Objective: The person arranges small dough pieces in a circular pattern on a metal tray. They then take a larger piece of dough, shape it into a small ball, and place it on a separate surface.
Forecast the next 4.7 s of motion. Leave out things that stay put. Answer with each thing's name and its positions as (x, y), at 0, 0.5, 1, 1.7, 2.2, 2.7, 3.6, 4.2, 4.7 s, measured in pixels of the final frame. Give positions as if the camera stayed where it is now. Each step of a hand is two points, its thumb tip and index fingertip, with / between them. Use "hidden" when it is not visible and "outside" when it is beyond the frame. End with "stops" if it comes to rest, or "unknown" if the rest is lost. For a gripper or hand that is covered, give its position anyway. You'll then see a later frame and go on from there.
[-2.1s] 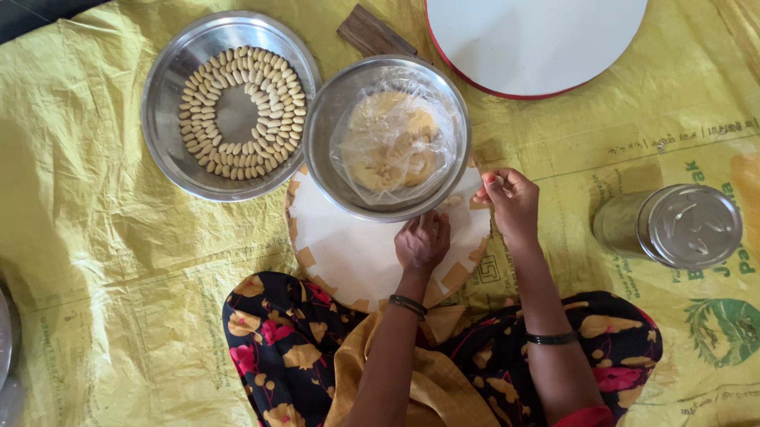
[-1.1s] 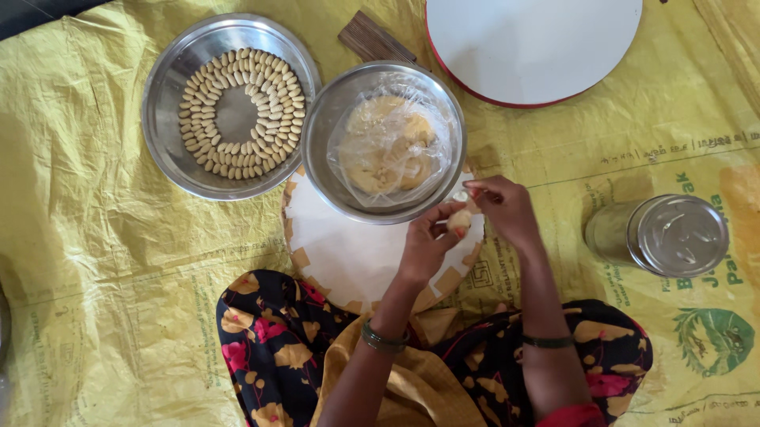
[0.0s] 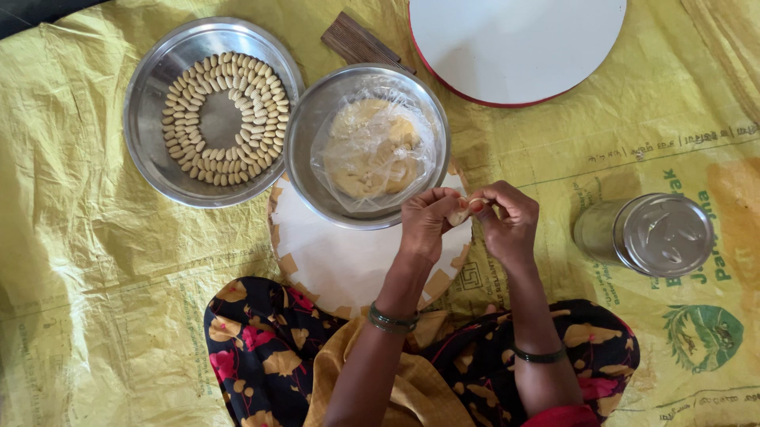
steel bowl with plastic-wrapped dough: (367, 146) (367, 146) (367, 146) (368, 150) (336, 137) stops
small lump of dough: (458, 213) (454, 212) (451, 214) (425, 218) (398, 199) (446, 200) (447, 206) hidden hidden
left hand: (458, 199)/(455, 195) (459, 198)/(453, 194) (459, 203)/(450, 199) (412, 200)/(424, 207) (384, 183)/(395, 190) (437, 201)/(441, 194) (458, 210)/(457, 196) (441, 202)/(451, 188) (437, 197)/(440, 185)
right hand: (469, 198)/(470, 197) (467, 208)/(466, 186) (467, 198)/(468, 198) (466, 187)/(461, 178) (454, 197)/(452, 200) (456, 194)/(447, 193) (457, 197)/(456, 194) (453, 201)/(452, 189) (461, 194)/(450, 192)

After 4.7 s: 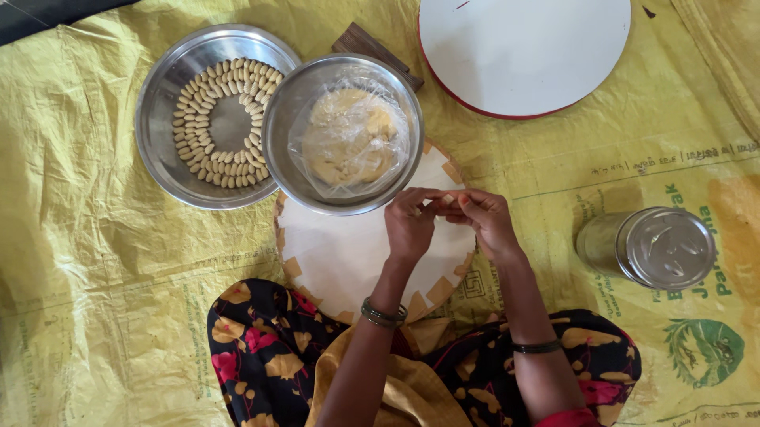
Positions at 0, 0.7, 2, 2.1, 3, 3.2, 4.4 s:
left hand: (438, 201)/(442, 189) (450, 205)/(454, 194) (443, 206)/(445, 198) (443, 206)/(448, 198) (451, 200)/(450, 189) (451, 200)/(437, 193) (424, 214)/(421, 200)
right hand: (462, 199)/(451, 197) (456, 204)/(455, 198) (454, 210)/(452, 195) (454, 209)/(452, 194) (458, 204)/(458, 192) (459, 201)/(458, 192) (466, 193)/(466, 193)

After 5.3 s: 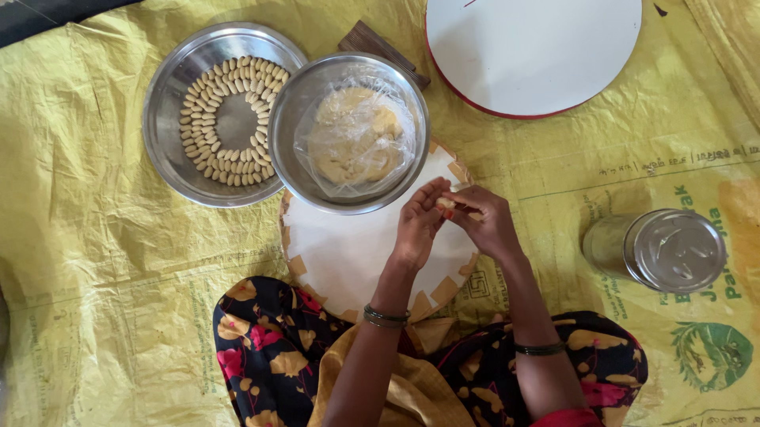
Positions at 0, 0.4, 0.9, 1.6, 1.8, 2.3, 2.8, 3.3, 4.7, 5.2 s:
small lump of dough: (446, 204) (455, 207) (461, 204) (465, 211) (466, 204) (472, 201) (464, 198) (457, 195) hidden hidden
left hand: (440, 209)/(440, 180) (446, 204)/(451, 196) (450, 204)/(448, 199) (462, 207)/(450, 197) (456, 206)/(453, 199) (404, 201)/(409, 204) (424, 202)/(419, 207) stops
right hand: (445, 212)/(444, 192) (453, 206)/(453, 198) (461, 214)/(457, 193) (470, 197)/(467, 203) (478, 194)/(470, 197) (470, 196)/(464, 194) (463, 195)/(461, 191) stops

